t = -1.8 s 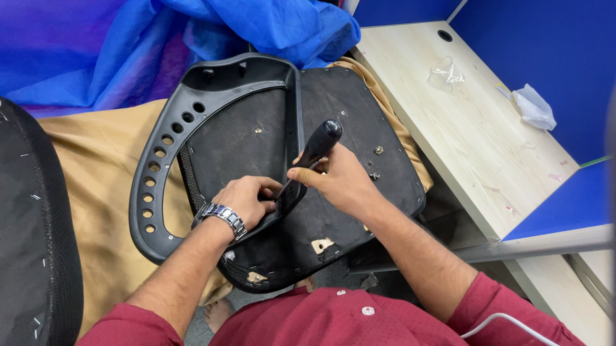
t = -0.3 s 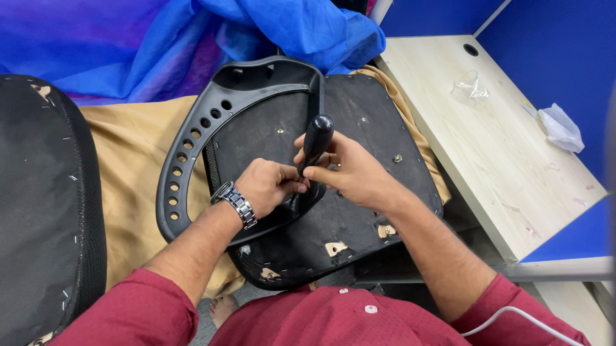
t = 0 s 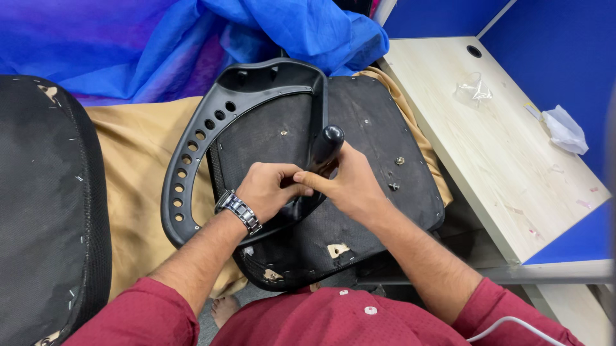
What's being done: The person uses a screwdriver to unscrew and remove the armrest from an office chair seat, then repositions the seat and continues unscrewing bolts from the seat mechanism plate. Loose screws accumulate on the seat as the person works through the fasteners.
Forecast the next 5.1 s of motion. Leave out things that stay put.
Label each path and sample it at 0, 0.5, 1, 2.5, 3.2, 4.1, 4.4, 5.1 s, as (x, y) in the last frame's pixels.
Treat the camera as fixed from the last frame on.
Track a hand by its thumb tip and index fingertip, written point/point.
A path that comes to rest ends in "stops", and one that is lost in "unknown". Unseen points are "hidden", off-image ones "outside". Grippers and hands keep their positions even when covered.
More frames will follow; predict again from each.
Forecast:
right hand: (300, 176)/(316, 161) (310, 180)/(311, 161) (308, 178)/(304, 162) (302, 181)/(295, 161) (293, 179)/(306, 163) (292, 182)/(300, 165) (301, 182)/(296, 161) (300, 186)/(301, 172)

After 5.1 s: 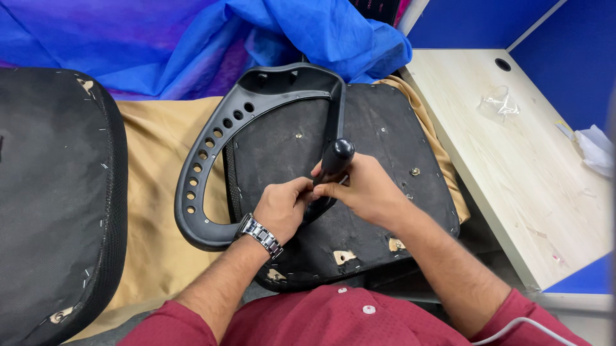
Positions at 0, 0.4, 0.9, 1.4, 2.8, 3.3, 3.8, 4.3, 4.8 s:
black-handled screwdriver: (331, 165) (329, 159) (348, 152) (351, 154) (328, 165) (324, 159) (328, 159) (327, 168) (320, 165)
left hand: (314, 194)/(314, 187) (313, 191)/(314, 184) (297, 188)/(302, 185) (298, 196)/(302, 192) (307, 200)/(307, 196) (316, 200)/(310, 196) (313, 198)/(312, 195) (311, 199)/(314, 194) (307, 196)/(307, 197)
right hand: (317, 190)/(318, 176) (317, 187)/(312, 168) (332, 169)/(336, 155) (334, 173)/(338, 160) (315, 189)/(316, 174) (306, 184)/(321, 169) (315, 189)/(314, 160) (312, 190)/(320, 178) (316, 193)/(306, 164)

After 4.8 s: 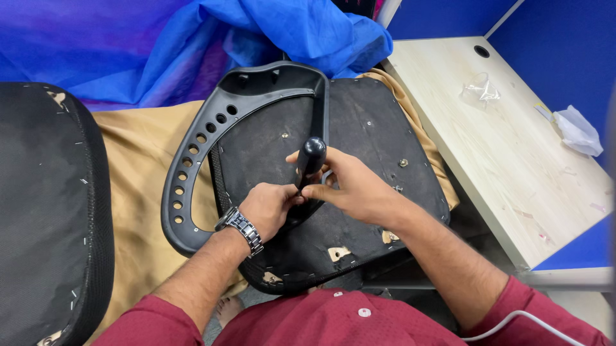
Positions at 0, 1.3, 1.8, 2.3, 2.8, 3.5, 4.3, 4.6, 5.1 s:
black-handled screwdriver: (308, 165) (316, 165) (316, 165) (318, 162) (319, 161) (321, 160) (421, 190) (404, 203) (403, 198)
black plastic loop armrest with holes: (242, 106) (240, 105) (239, 108) (238, 105) (236, 105) (237, 106) (242, 105) (248, 99) (264, 106)
left hand: (298, 196)/(298, 196) (305, 200)/(298, 199) (301, 198)/(301, 197) (299, 198)/(301, 197) (297, 198)/(299, 199) (298, 197)/(298, 198) (288, 202)/(284, 203) (288, 197)/(283, 200) (292, 211)/(286, 204)
right hand: (305, 194)/(294, 165) (296, 191)/(306, 175) (305, 192)/(303, 179) (299, 190)/(308, 173) (296, 188)/(312, 177) (296, 181)/(313, 172) (411, 182)/(408, 188) (389, 203)/(388, 203) (390, 203)/(387, 201)

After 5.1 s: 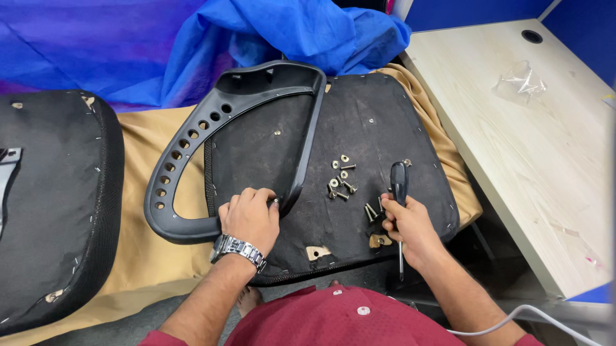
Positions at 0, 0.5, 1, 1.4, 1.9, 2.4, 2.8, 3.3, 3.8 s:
black-handled screwdriver: (399, 199) (391, 196) (368, 209) (367, 212) (370, 215) (371, 219) (399, 198) (401, 193) (400, 199)
black plastic loop armrest with holes: (237, 105) (243, 120) stops
left hand: (276, 204)/(273, 197) (310, 241)/(312, 229) (324, 254)/(324, 249) (328, 256)/(329, 250) (328, 259)/(330, 251) (326, 255)/(327, 251) (334, 245)/(333, 244) (331, 237)/(330, 234) (335, 242)/(334, 237)
right hand: (384, 203)/(383, 201) (375, 201)/(374, 201) (365, 220)/(369, 212) (365, 221)/(366, 210) (368, 223)/(368, 208) (369, 227)/(372, 212) (386, 202)/(382, 199) (388, 206)/(387, 192) (387, 209)/(387, 197)

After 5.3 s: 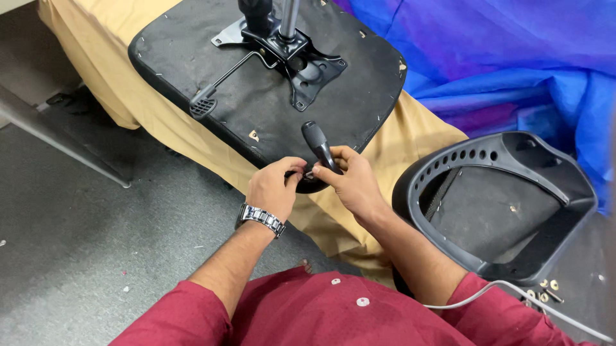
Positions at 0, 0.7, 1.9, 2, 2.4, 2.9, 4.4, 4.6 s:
black-handled screwdriver: (325, 158) (345, 137) (355, 119) (356, 119) (354, 120) (345, 126) (330, 124) (334, 127)
left hand: (300, 170)/(303, 161) (312, 178)/(311, 166) (309, 181)/(310, 170) (310, 181)/(310, 170) (309, 180)/(309, 169) (312, 184)/(307, 173) (315, 184)/(314, 177) (311, 180)/(311, 173)
right hand: (317, 169)/(320, 155) (340, 134)/(329, 130) (350, 123)/(348, 108) (350, 123)/(349, 107) (347, 125)/(346, 109) (325, 138)/(337, 117) (309, 149)/(318, 128) (311, 150)/(307, 135)

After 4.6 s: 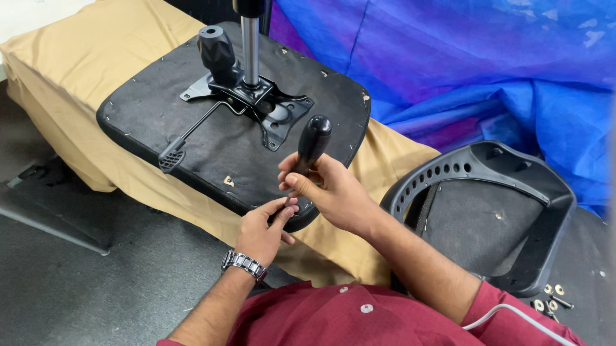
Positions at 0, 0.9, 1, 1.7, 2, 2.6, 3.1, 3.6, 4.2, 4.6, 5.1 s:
black-handled screwdriver: (307, 156) (301, 154) (297, 151) (285, 161) (286, 155) (289, 164) (300, 156) (303, 159) (299, 156) (298, 153) (301, 158)
right hand: (287, 180)/(283, 166) (285, 178)/(286, 158) (287, 178)/(281, 158) (276, 189)/(273, 175) (281, 187)/(271, 165) (281, 190)/(279, 167) (282, 184)/(281, 175) (285, 186)/(278, 161) (282, 178)/(287, 161) (285, 178)/(277, 157) (281, 182)/(288, 162)

